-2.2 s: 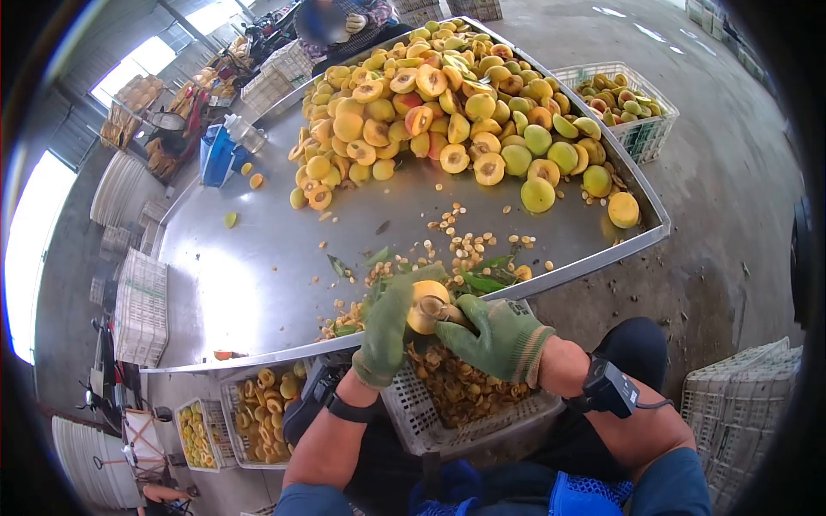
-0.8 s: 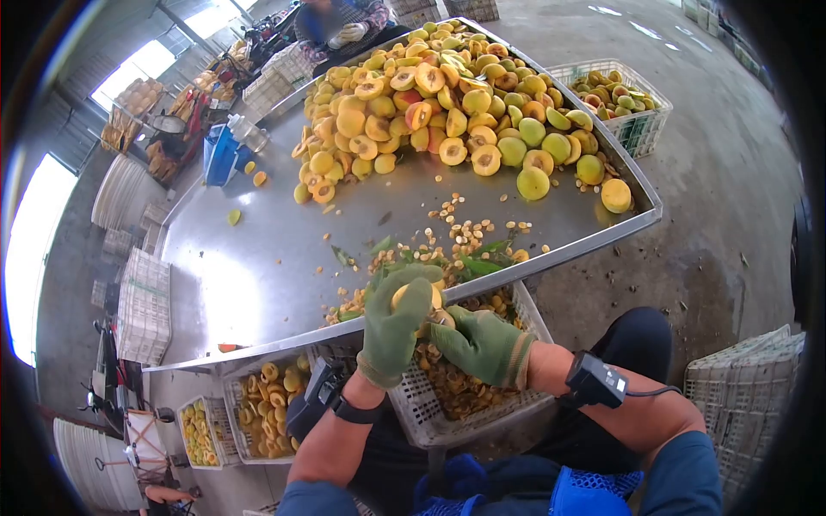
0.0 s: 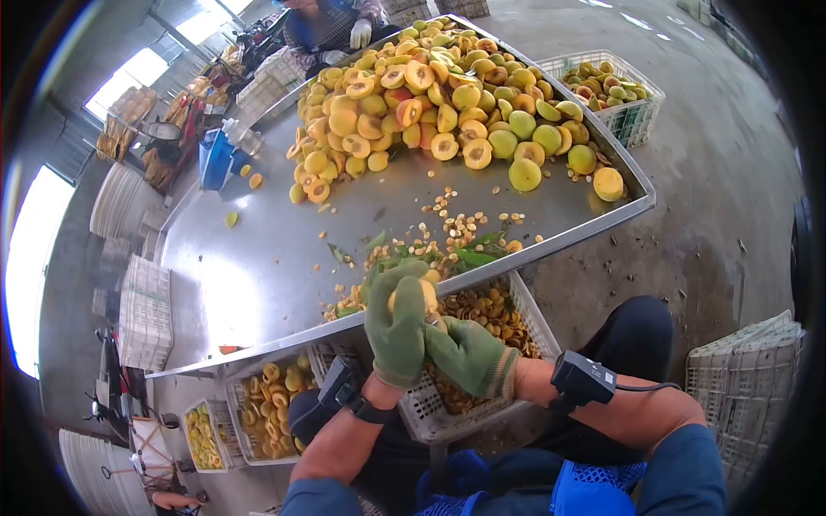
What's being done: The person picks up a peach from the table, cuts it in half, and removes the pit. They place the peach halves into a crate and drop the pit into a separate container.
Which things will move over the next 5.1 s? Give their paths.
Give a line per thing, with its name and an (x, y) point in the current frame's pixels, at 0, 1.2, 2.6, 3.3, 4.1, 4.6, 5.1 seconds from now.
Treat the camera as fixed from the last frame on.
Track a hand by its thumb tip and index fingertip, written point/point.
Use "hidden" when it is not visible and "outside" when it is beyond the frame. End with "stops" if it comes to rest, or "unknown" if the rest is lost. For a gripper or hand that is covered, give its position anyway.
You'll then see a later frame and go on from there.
metal pitting knife: (436, 322) (457, 342) (480, 376) (431, 285) (431, 325) (441, 325) (441, 337)
yellow peach half: (418, 298) (440, 306) hidden hidden hidden hidden hidden
yellow peach half: (318, 191) (318, 191) hidden (395, 293) (409, 319) (430, 313) (429, 317)
left hand: (409, 284)/(417, 270) (413, 293)/(441, 275) (333, 182)/(318, 181) (376, 273)/(400, 265) (381, 299)/(416, 285) (412, 299)/(431, 288) (410, 302)/(428, 289)
right hand: (424, 330)/(419, 349) (446, 317)/(471, 364) (474, 391)/(484, 384) (408, 305)/(412, 303) (426, 346)/(428, 321) (435, 346)/(441, 333) (421, 355)/(441, 375)

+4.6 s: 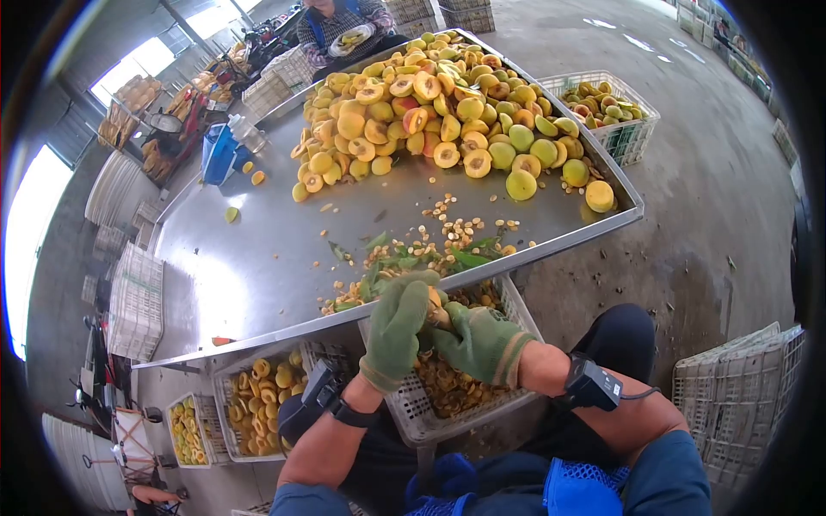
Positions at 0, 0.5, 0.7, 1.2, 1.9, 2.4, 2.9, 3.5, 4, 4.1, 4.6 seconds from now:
metal pitting knife: (440, 317) (440, 327) (442, 327) (456, 347) (460, 355) (462, 370) (469, 370) (498, 279) (474, 244) (463, 251) (432, 296)
yellow peach half: (431, 303) (431, 305) (434, 304) (437, 308) (428, 323) (262, 350) hidden hidden hidden hidden hidden
yellow peach half: (447, 155) (447, 155) (447, 155) (447, 155) (447, 155) (447, 155) (447, 155) (454, 178) (442, 262) (436, 278) (420, 287)
left hand: (415, 289)/(432, 281) (413, 292)/(430, 281) (417, 290)/(432, 279) (423, 297)/(442, 280) (412, 311)/(446, 284) (261, 340)/(270, 323) (368, 189)/(364, 187) (457, 170)/(442, 174) (436, 250)/(447, 245) (432, 271)/(435, 252) (421, 288)/(419, 264)
right hand: (433, 336)/(439, 326) (422, 341)/(439, 364) (425, 341)/(442, 369) (436, 333)/(446, 366) (448, 337)/(461, 379) (463, 391)/(464, 385) (469, 384)/(481, 375) (492, 293)/(502, 291) (462, 258)/(464, 254) (457, 262)/(461, 258) (429, 316)/(431, 307)

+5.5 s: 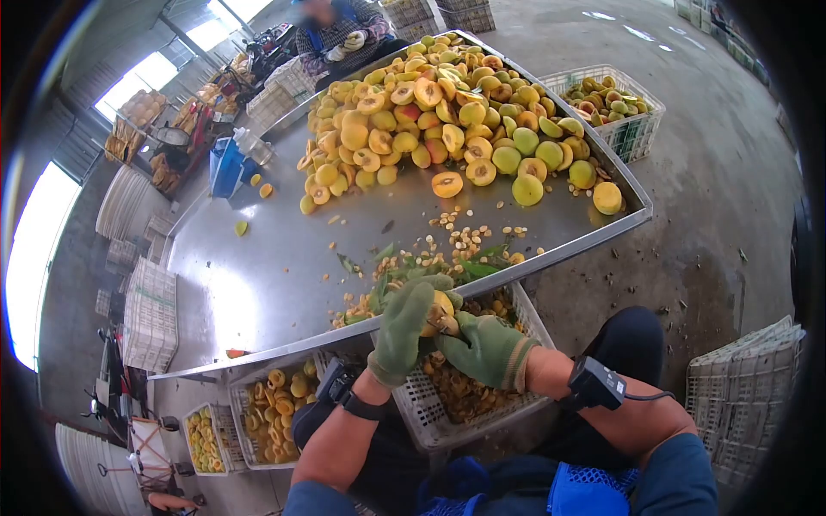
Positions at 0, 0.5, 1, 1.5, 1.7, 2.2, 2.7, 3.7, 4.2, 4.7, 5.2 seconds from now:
metal pitting knife: (447, 324) (449, 334) (464, 359) hidden hidden hidden hidden (456, 384) (487, 287) (557, 253) (480, 273)
yellow peach half: (436, 312) (439, 312) (442, 324) (449, 344) (439, 333) (382, 353) (382, 381) hidden hidden hidden hidden
left hand: (416, 289)/(445, 285) (417, 299)/(435, 285) (420, 314)/(444, 297) (426, 335)/(450, 315) (412, 327)/(439, 307) (344, 351)/(376, 327) (343, 377)/(367, 350) (280, 433)/(285, 429) (256, 319)/(264, 302) (495, 175)/(474, 151) (456, 269)/(463, 243)
right hand: (441, 340)/(443, 337) (436, 353)/(445, 372) (454, 341)/(474, 369) (453, 365)/(463, 388) (461, 354)/(457, 379) (408, 361)/(408, 389) (415, 369)/(423, 403) (448, 398)/(467, 406) (480, 300)/(494, 294) (545, 264)/(548, 269) (474, 288)/(475, 281)

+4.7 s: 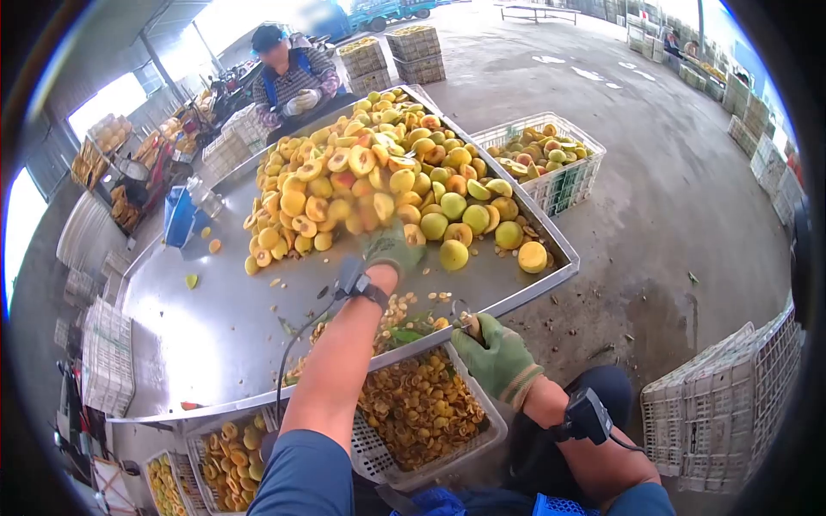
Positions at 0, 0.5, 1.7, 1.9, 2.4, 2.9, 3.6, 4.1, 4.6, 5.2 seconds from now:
metal pitting knife: (470, 322) (395, 345) (373, 383) (376, 384) (377, 387) (373, 390) (371, 410) (386, 425) (403, 436) (403, 439)
yellow peach half: hidden (369, 331) (361, 367) (366, 369) (368, 373) (364, 373) (371, 389) (285, 390) hidden hidden
left hand: (421, 243)/(402, 220) (373, 343)/(380, 318) (350, 366)/(360, 354) (358, 370)/(365, 359) (356, 367)/(365, 358) (357, 374)/(361, 359) (348, 381)/(368, 367) (254, 373)/(288, 371) (233, 442)/(235, 440) (309, 293)/(304, 282)
right hand: (457, 334)/(463, 337) (388, 360)/(392, 352) (367, 400)/(380, 394) (370, 402)/(382, 394) (372, 406)/(380, 395) (370, 409)/(373, 405) (368, 416)/(387, 440) (393, 445)/(396, 447) (404, 454)/(428, 448) (399, 453)/(421, 445)

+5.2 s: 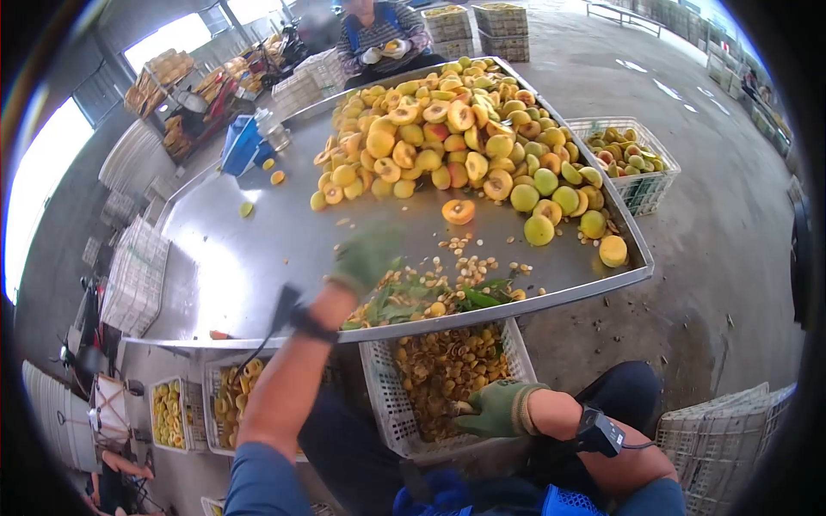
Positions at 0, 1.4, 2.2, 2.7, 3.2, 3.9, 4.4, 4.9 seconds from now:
metal pitting knife: (462, 408) (467, 304) (458, 333) (450, 336) (449, 341) (474, 362) (453, 367) (464, 394)
orange-red peach half: (458, 210) (433, 311) (449, 320) (446, 318) (444, 316) (463, 343) (438, 349) (303, 350)
left hand: (396, 236)/(390, 223) (411, 298)/(436, 293) (440, 317)/(451, 303) (433, 307)/(442, 303) (432, 309)/(439, 299) (464, 341)/(473, 321) (433, 344)/(457, 331) (284, 332)/(307, 327)
right hand: (457, 422)/(475, 418) (456, 313)/(470, 315) (454, 352)/(463, 342) (446, 354)/(458, 348) (444, 358)/(445, 353) (469, 386)/(474, 405) (455, 390)/(458, 418) (460, 413)/(475, 413)

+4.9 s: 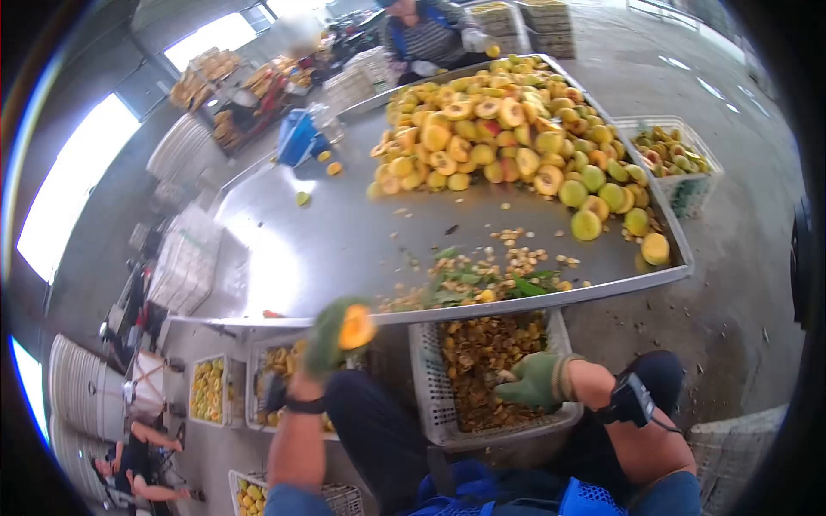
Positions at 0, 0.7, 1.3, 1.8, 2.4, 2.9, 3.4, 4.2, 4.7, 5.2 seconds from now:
metal pitting knife: (506, 377) (589, 318) (545, 291) (519, 289) (503, 326) (501, 337) (532, 373) (515, 366) (521, 396) (541, 391)
yellow-green peach half: (586, 226) (595, 222) (520, 277) (492, 317) (492, 316) (497, 318) (503, 333) (500, 337) hidden hidden
left hand: (341, 306)/(363, 305) (602, 228)/(584, 212) (522, 266)/(538, 254) (495, 317)/(503, 288) (478, 292)/(497, 287) (482, 297)/(498, 293) (483, 324)/(503, 303) (488, 315)/(514, 298) (321, 341)/(314, 336) (494, 176)/(478, 176)
right hand: (500, 394)/(515, 397) (583, 330)/(589, 336) (535, 301)/(543, 294) (513, 294)/(526, 295) (500, 346)/(505, 333) (491, 357)/(496, 351) (516, 358)/(513, 391) (520, 374)/(524, 409) (523, 411)/(523, 405) (540, 407)/(546, 400)

